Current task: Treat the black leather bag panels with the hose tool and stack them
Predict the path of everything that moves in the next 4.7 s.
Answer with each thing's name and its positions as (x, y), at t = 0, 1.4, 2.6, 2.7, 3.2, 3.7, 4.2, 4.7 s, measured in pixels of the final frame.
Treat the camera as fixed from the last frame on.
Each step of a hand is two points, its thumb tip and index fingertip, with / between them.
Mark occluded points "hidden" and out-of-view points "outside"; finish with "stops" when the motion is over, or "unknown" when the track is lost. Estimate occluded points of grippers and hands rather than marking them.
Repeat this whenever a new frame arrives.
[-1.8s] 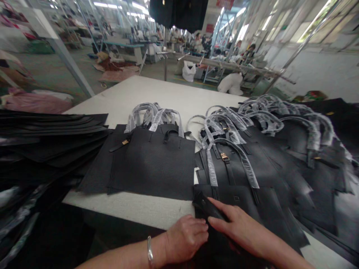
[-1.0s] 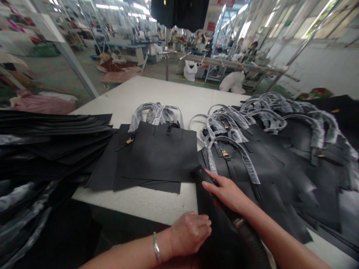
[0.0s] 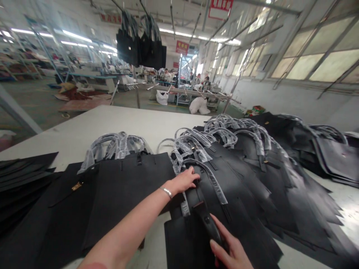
black hose tool with trimmer head: (209, 226) (223, 248) (260, 248) (294, 268) outside outside outside outside
black leather bag panel with wrapped handle: (208, 243) (213, 262) outside outside outside (190, 259) (181, 266) (173, 257)
left hand: (195, 188)/(200, 181) (194, 220)/(192, 218) (191, 233)/(187, 213) (190, 232)/(181, 217) (199, 219)/(188, 218) (171, 198)/(171, 186) (166, 211)/(164, 194) (214, 268)/(220, 244)
right hand: (211, 237)/(208, 215) (216, 247)/(211, 221) (251, 234)/(249, 212) (283, 246)/(278, 224) outside outside outside/(254, 256) outside/(250, 251)

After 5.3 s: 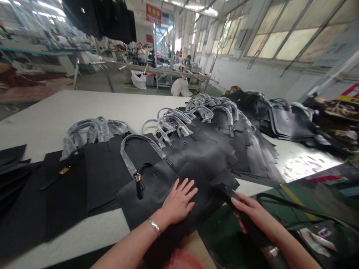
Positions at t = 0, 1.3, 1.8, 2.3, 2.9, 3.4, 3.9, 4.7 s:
black hose tool with trimmer head: (237, 205) hidden hidden (259, 211) (210, 198) (203, 202) (191, 193) (190, 196)
black leather bag panel with wrapped handle: (167, 208) (178, 196) (208, 174) (188, 224) (183, 222) (182, 223) (181, 220) (181, 224)
left hand: (195, 204)/(199, 190) (165, 170)/(168, 164) (178, 137)/(180, 137) (144, 185)/(156, 183) (182, 219)/(185, 206) (181, 221)/(183, 211) (180, 219)/(181, 218) (180, 224)/(176, 227)

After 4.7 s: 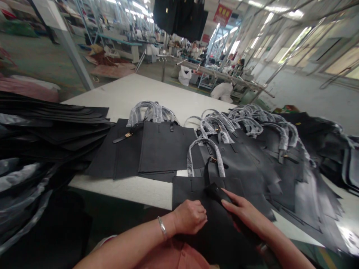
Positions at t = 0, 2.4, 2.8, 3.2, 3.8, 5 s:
black hose tool with trimmer head: (224, 201) hidden hidden (236, 198) (239, 201) (217, 195)
black leather bag panel with wrapped handle: (209, 220) (161, 157) (162, 144) (154, 123) (158, 127) (158, 127)
black leather bag panel with wrapped handle: (237, 155) (237, 155) (237, 155) (237, 155) (246, 181) (235, 201)
stack of black leather bag panels: (145, 149) (139, 152) (145, 142) (144, 122) (146, 126) (146, 126)
left hand: (207, 220)/(200, 221) (160, 152)/(154, 141) (156, 137)/(150, 129) (176, 129)/(174, 123) (203, 158)/(204, 158) (199, 165)/(199, 169)

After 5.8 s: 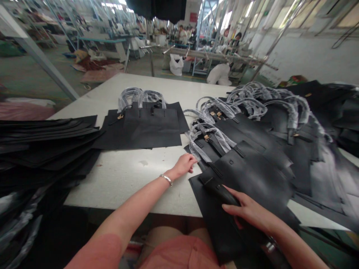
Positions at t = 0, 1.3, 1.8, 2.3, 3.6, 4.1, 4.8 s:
black hose tool with trimmer head: (223, 195) (226, 175) (215, 200) (213, 199) (212, 201) (201, 194) (215, 184)
black leather bag panel with wrapped handle: (241, 198) (234, 197) (238, 194) (235, 194) (237, 194) (234, 192) (233, 196)
left hand: (197, 162)/(197, 167) (206, 206)/(213, 196) (195, 185)/(191, 185) (191, 185)/(190, 185) (181, 166)/(182, 170) (200, 220)/(209, 216) (198, 220)/(209, 216)
right hand: (223, 204)/(218, 186) (217, 180)/(218, 166) (212, 208)/(207, 190) (210, 208)/(206, 191) (211, 212)/(207, 192) (194, 195)/(193, 190) (207, 188)/(207, 175)

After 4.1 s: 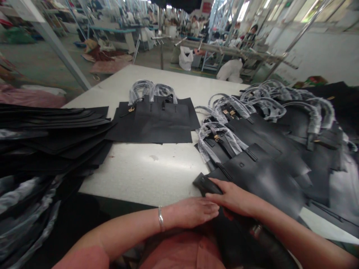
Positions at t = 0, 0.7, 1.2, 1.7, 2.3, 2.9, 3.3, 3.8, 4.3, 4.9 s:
black hose tool with trimmer head: (215, 194) (230, 186) (251, 179) (260, 179) (282, 176) (296, 183) (290, 173) (276, 173) (252, 177) (256, 180)
black leather bag panel with wrapped handle: (250, 196) (248, 199) (246, 204) (244, 200) (241, 199) (241, 200) (235, 198) (231, 197) (221, 185) (234, 199)
left hand: (212, 220)/(220, 217) (209, 219)/(220, 217) (233, 234)/(233, 218) (253, 233)/(255, 208) (246, 232)/(250, 214) (223, 225)/(228, 219) (211, 216)/(217, 216) (216, 214)/(220, 212) (216, 145)/(222, 146) (233, 181)/(224, 181)
right hand: (208, 195)/(206, 189) (222, 189)/(220, 175) (243, 181)/(240, 169) (251, 168)/(248, 171) (269, 165)/(267, 164) (282, 168)/(280, 170) (279, 159)/(276, 159) (266, 166)/(265, 158) (251, 180)/(256, 170) (254, 181)/(260, 170)

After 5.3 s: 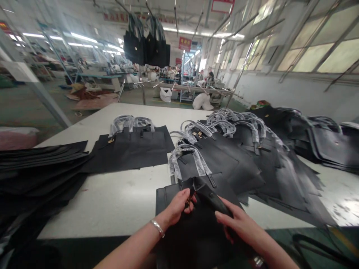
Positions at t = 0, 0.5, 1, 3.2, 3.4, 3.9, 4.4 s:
black hose tool with trimmer head: (217, 203) (218, 204) (215, 211) (174, 185) (203, 170) (259, 230) (234, 192)
black leather bag panel with wrapped handle: (199, 223) (199, 222) (199, 221) (199, 217) (198, 218) (191, 213) (190, 211)
left hand: (192, 189)/(194, 197) (196, 197)/(195, 202) (202, 207)/(201, 201) (203, 209)/(203, 209) (196, 206)/(197, 206) (183, 189)/(183, 190) (199, 181)/(197, 170)
right hand: (214, 211)/(211, 196) (213, 211)/(213, 196) (213, 219)/(211, 201) (168, 185)/(169, 179) (196, 172)/(198, 169) (255, 233)/(254, 220) (224, 185)/(222, 183)

